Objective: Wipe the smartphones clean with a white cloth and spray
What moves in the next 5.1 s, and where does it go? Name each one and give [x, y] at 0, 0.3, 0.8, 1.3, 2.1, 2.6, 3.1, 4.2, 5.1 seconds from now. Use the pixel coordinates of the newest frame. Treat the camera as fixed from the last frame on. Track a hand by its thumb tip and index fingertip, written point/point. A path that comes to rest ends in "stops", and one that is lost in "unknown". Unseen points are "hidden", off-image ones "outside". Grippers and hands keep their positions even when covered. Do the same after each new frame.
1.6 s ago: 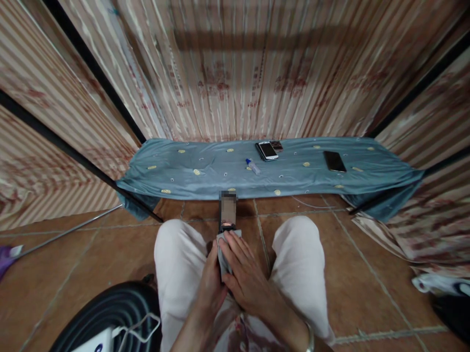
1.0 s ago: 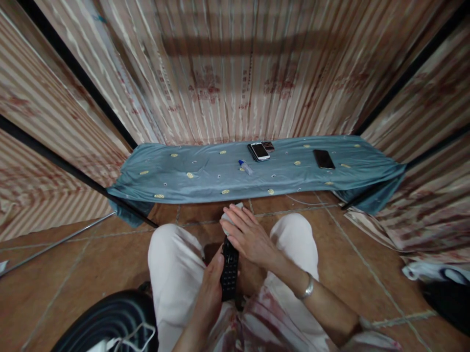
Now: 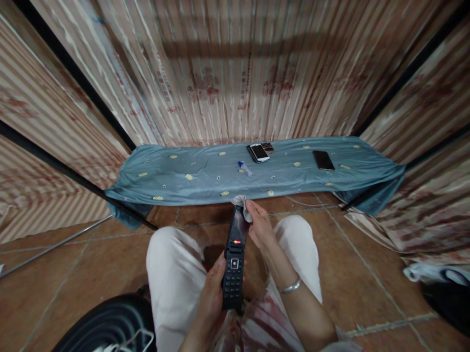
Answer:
black flip phone: [236, 253] [236, 253] [232, 251] [231, 252] [232, 254] [217, 235] [221, 224] [225, 258] [222, 243]
white cloth: [242, 205] [247, 204] [240, 223] [240, 217] [229, 217] [208, 270] [219, 249] [242, 216] [237, 229]
left hand: [226, 257]/[235, 250] [226, 256]/[236, 250] [223, 254]/[232, 246] [221, 257]/[231, 249] [222, 254]/[231, 247] [198, 240]/[220, 236] [213, 246]/[222, 239] [217, 260]/[227, 254] [213, 242]/[222, 240]
right hand: [246, 200]/[239, 202] [253, 201]/[247, 204] [240, 218]/[234, 226] [237, 215]/[232, 211] [233, 235]/[227, 211] [216, 295]/[203, 272] [227, 263]/[217, 238] [242, 215]/[234, 214] [240, 232]/[231, 227]

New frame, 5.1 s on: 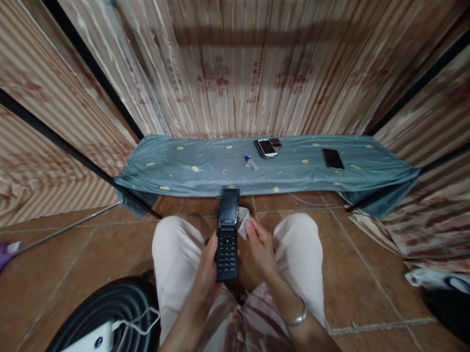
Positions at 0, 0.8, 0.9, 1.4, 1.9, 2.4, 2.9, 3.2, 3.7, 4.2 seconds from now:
black flip phone: [228, 233] [232, 232] [227, 230] [225, 219] [227, 219] [230, 234] [232, 225] [234, 247] [243, 222] [233, 246]
white cloth: [243, 221] [233, 191] [223, 202] [224, 231] [223, 229] [236, 226] [221, 245] [228, 221] [223, 244] [244, 225]
left hand: [219, 232]/[227, 230] [223, 229]/[231, 225] [221, 228]/[227, 224] [219, 222]/[226, 224] [218, 225]/[228, 227] [222, 230]/[229, 230] [211, 231]/[233, 236] [226, 239]/[237, 231] [232, 254]/[238, 246] [229, 258]/[233, 241]
right hand: [246, 223]/[237, 219] [243, 207]/[231, 189] [228, 220]/[223, 196] [236, 241]/[223, 229] [236, 238]/[227, 217] [246, 228]/[237, 224] [228, 275]/[217, 253] [242, 241]/[226, 225] [232, 254]/[224, 247] [247, 229]/[239, 223]

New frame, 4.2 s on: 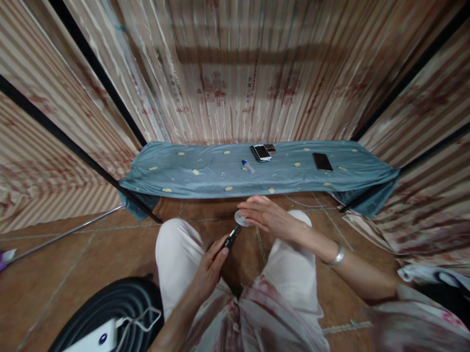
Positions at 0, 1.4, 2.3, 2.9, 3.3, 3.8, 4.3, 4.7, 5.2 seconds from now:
black flip phone: [232, 238] [236, 232] [232, 222] [227, 211] [226, 212] [224, 211] [219, 218] [217, 221] [225, 216]
white cloth: [242, 218] [251, 196] [238, 215] [226, 223] [228, 222] [221, 225] [221, 227] [220, 230] [225, 227]
left hand: [229, 247]/[232, 235] [228, 232]/[235, 228] [223, 218]/[235, 217] [215, 219]/[225, 215] [215, 220]/[224, 213] [219, 223]/[223, 216] [209, 224]/[217, 218] [209, 228]/[215, 220] [220, 227]/[224, 221]
right hand: [245, 221]/[237, 216] [253, 198]/[247, 199] [242, 220]/[239, 203] [234, 232]/[226, 214] [235, 225]/[226, 215] [228, 228]/[221, 215] [228, 232]/[217, 221] [228, 234]/[217, 225] [234, 229]/[224, 219]

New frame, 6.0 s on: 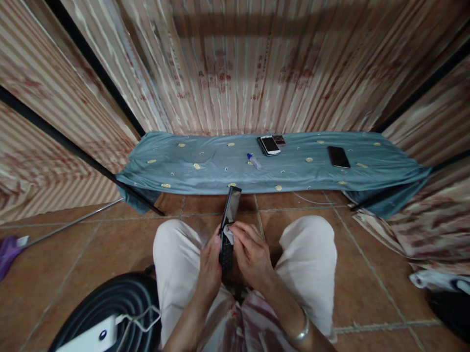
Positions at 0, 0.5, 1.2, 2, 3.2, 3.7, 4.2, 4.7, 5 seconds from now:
black flip phone: [228, 222] [227, 223] [230, 222] [227, 221] [219, 224] [215, 222] [224, 224] [219, 222] [225, 224]
white cloth: [229, 234] [231, 233] [226, 234] [220, 238] [215, 250] [220, 248] [238, 229] [235, 256] [242, 236]
left hand: [219, 234]/[226, 223] [217, 234]/[225, 224] [222, 234]/[229, 226] [214, 233]/[226, 230] [198, 225]/[220, 223] [208, 224]/[220, 220] [219, 225]/[222, 225] [215, 223]/[220, 228] [223, 229]/[228, 225]
right hand: [238, 238]/[227, 227] [238, 237]/[228, 227] [236, 239]/[225, 228] [231, 246]/[220, 231] [220, 271]/[206, 253] [230, 262]/[218, 243] [237, 230]/[231, 219] [236, 247]/[229, 241] [240, 230]/[235, 227]

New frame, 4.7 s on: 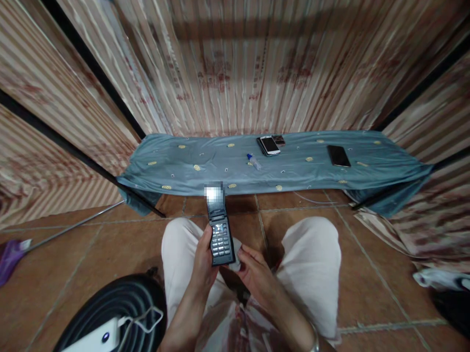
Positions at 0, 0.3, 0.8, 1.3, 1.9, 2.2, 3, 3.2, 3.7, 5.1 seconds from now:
black flip phone: [219, 223] [225, 225] [229, 226] [225, 229] [240, 242] [240, 242] [239, 238] [233, 233] [234, 233] hidden
white cloth: [236, 256] [242, 237] [241, 233] [233, 240] [251, 223] [254, 221] [244, 227] [242, 237] [244, 232] [234, 247]
left hand: [215, 224]/[220, 229] [223, 230]/[228, 226] [223, 231]/[218, 219] [230, 235]/[223, 222] [247, 255]/[239, 234] [246, 252]/[237, 232] [243, 248]/[239, 231] [240, 243]/[238, 230] [238, 243]/[239, 232] unknown
right hand: [237, 248]/[230, 242] [240, 231]/[236, 228] [235, 236]/[229, 227] [236, 242]/[227, 230] [250, 217]/[241, 208] [253, 224]/[249, 207] [246, 231]/[240, 216] [245, 242]/[236, 228] [247, 235]/[236, 228] [242, 251]/[229, 243]

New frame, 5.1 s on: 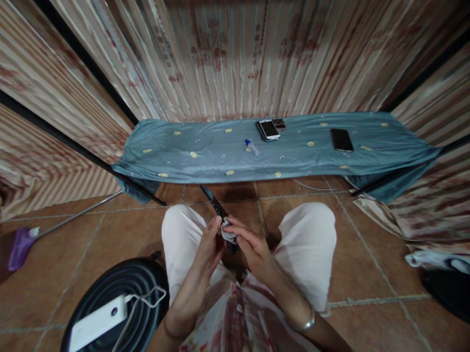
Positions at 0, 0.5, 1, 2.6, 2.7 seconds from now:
white cloth: [228, 232] [227, 228] [235, 231] hidden [233, 251]
right hand: [237, 236]/[223, 229] [235, 236]/[222, 218] [240, 240]/[230, 223] unknown

